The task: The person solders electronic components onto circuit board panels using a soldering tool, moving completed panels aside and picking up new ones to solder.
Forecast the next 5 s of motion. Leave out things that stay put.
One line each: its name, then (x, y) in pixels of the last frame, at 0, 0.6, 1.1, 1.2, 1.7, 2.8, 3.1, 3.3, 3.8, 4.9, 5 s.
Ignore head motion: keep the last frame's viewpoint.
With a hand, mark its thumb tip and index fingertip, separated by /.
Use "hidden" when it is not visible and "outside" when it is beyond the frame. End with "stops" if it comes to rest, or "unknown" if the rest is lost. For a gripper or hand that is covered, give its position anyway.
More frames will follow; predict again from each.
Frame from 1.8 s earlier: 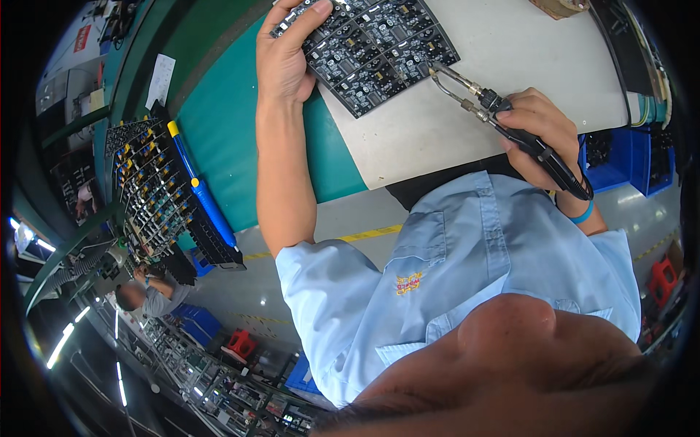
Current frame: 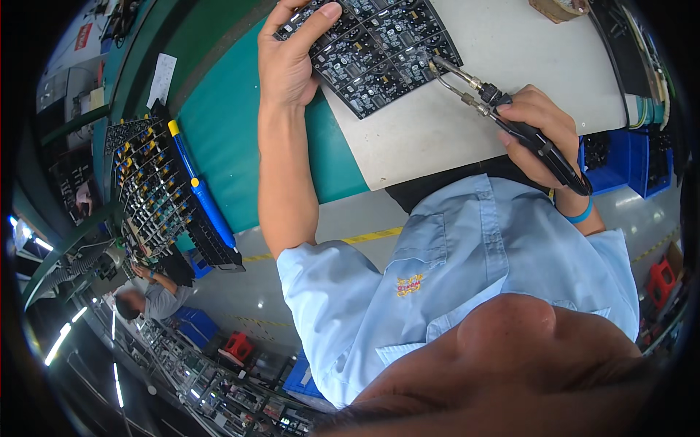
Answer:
black circuit board panel: hidden (378, 49) (381, 49) (381, 48) (385, 49) (379, 62) (385, 61) (387, 57) (388, 53) (385, 46) (384, 45)
black soldering gun: (514, 126) (576, 99) (532, 97) (532, 97) (535, 97) (586, 124) (580, 113) (545, 100) (535, 96) (524, 117) (526, 115)
right hand: (509, 136)/(501, 111) (551, 103)/(563, 72) (518, 115)/(519, 83) (519, 114)/(520, 83) (522, 113)/(528, 76) (552, 328)/(579, 178) (557, 186)/(555, 82) (520, 126)/(536, 78) (522, 110)/(527, 78) (514, 126)/(509, 97) unknown

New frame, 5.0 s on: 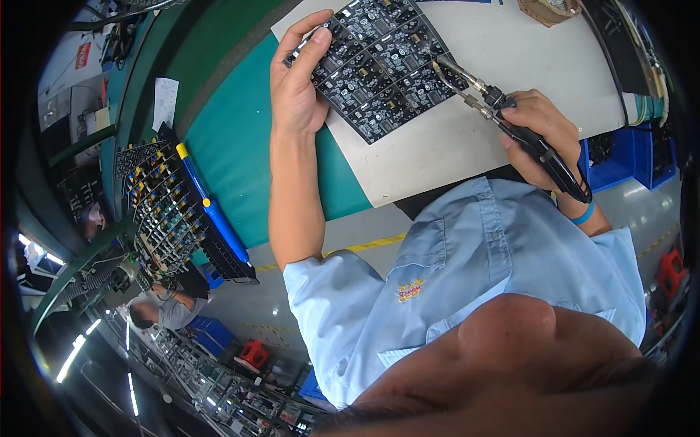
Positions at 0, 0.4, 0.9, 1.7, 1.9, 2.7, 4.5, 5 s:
black circuit board panel: (377, 66) (382, 58) (394, 48) (406, 37) (404, 34) (394, 48) (382, 67) (382, 64)
black soldering gun: (520, 128) (530, 121) (601, 78) (601, 71) (600, 64) (587, 105) (513, 117) (514, 121)
left hand: (324, 34)/(329, 13) (325, 35)/(328, 14) (358, 27)/(342, 4) (378, 16)/outside (375, 16)/outside (372, 31)/(358, 8) (349, 49)/(332, 19) (349, 47)/(331, 17)

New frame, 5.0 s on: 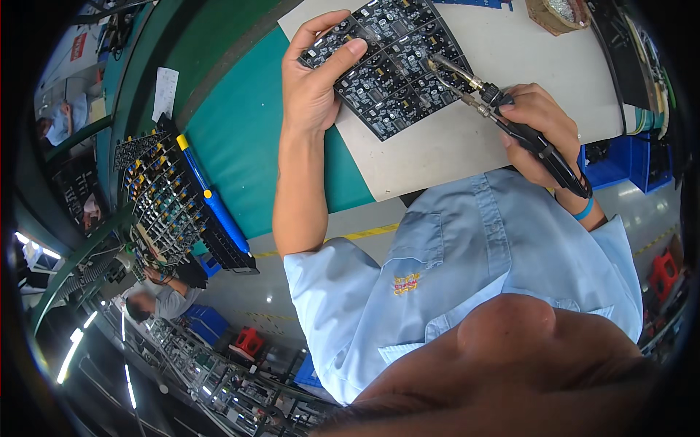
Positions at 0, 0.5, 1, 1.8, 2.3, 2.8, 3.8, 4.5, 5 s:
black soldering gun: (516, 127) (519, 123) (520, 124) (521, 109) (519, 103) (517, 107) (525, 107) (519, 108) (520, 109)
left hand: (359, 45)/(341, 14) (365, 50)/(347, 17) (365, 50)/(348, 18) (361, 43)/(348, 19) (362, 44)/(348, 18) (365, 48)/(350, 19) (370, 54)/(351, 18) stops
right hand: (509, 135)/(501, 111) (508, 131)/(501, 105) (518, 131)/(512, 104) (509, 119)/(507, 93) (506, 117)/(502, 88) (505, 120)/(502, 94) (512, 118)/(512, 90) (509, 117)/(505, 87) (508, 120)/(506, 90)

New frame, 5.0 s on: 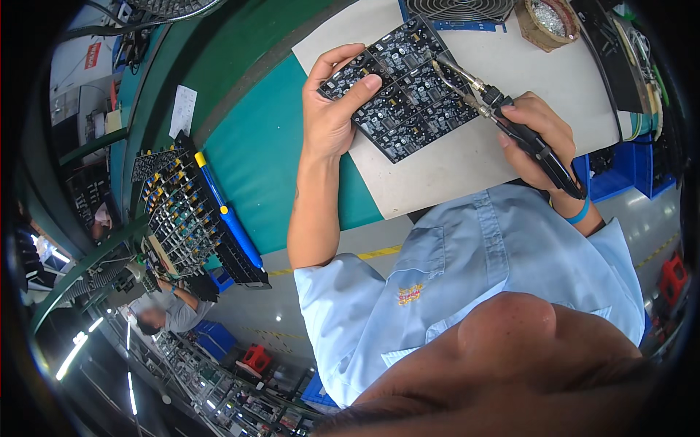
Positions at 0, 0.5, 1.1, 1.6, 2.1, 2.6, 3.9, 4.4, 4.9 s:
black soldering gun: (514, 127) (591, 112) (511, 124) (509, 121) (511, 117) (541, 117) (529, 106) stops
left hand: (377, 84)/(359, 48) (378, 81)/(362, 49) (382, 85)/(367, 51) (385, 86)/(368, 49) (386, 87)/(369, 51) (383, 84)/(368, 50) (363, 64)/(367, 50) (339, 54)/(366, 49) (334, 54)/(364, 47)
right hand: (504, 138)/(500, 110) (557, 116)/(569, 86) (503, 138)/(495, 110) (505, 133)/(496, 108) (502, 129)/(493, 100) (532, 130)/(531, 100) (513, 116)/(518, 89) (515, 112)/(519, 88) (516, 116)/(526, 85)

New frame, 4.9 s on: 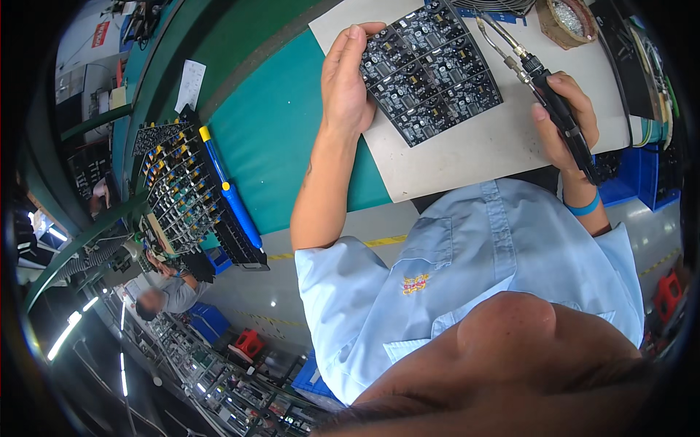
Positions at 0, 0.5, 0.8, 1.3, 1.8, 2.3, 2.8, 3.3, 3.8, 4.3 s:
black circuit board panel: (428, 73) (413, 65) stops
black soldering gun: (549, 96) (545, 103) (519, 154) (511, 165) (502, 162) (500, 163) (503, 161) (502, 161) (499, 155) (542, 141)
left hand: (353, 30)/(384, 26) (343, 25)/(362, 19) stops
right hand: (533, 107)/(545, 77) (532, 112)/(539, 86) (510, 166)/(505, 144) (505, 174)/(496, 154) (499, 170)/(486, 152) (497, 169)/(484, 152) (500, 170)/(487, 151) (500, 168)/(485, 148) (497, 165)/(482, 144) (533, 156)/(533, 128)

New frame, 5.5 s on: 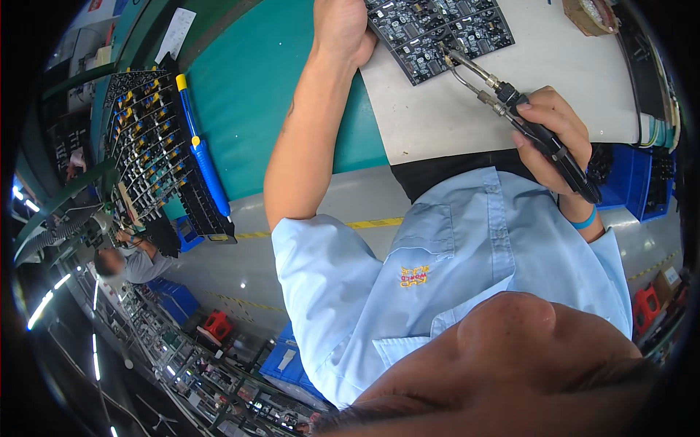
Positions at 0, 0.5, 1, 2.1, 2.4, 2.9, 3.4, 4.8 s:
black circuit board panel: (434, 24) (435, 24) (433, 24) (434, 21) (434, 22) (435, 21) (435, 21) (447, 31)
black soldering gun: (527, 122) (524, 121) hidden (516, 103) (514, 100) (519, 101) (514, 94) (545, 113)

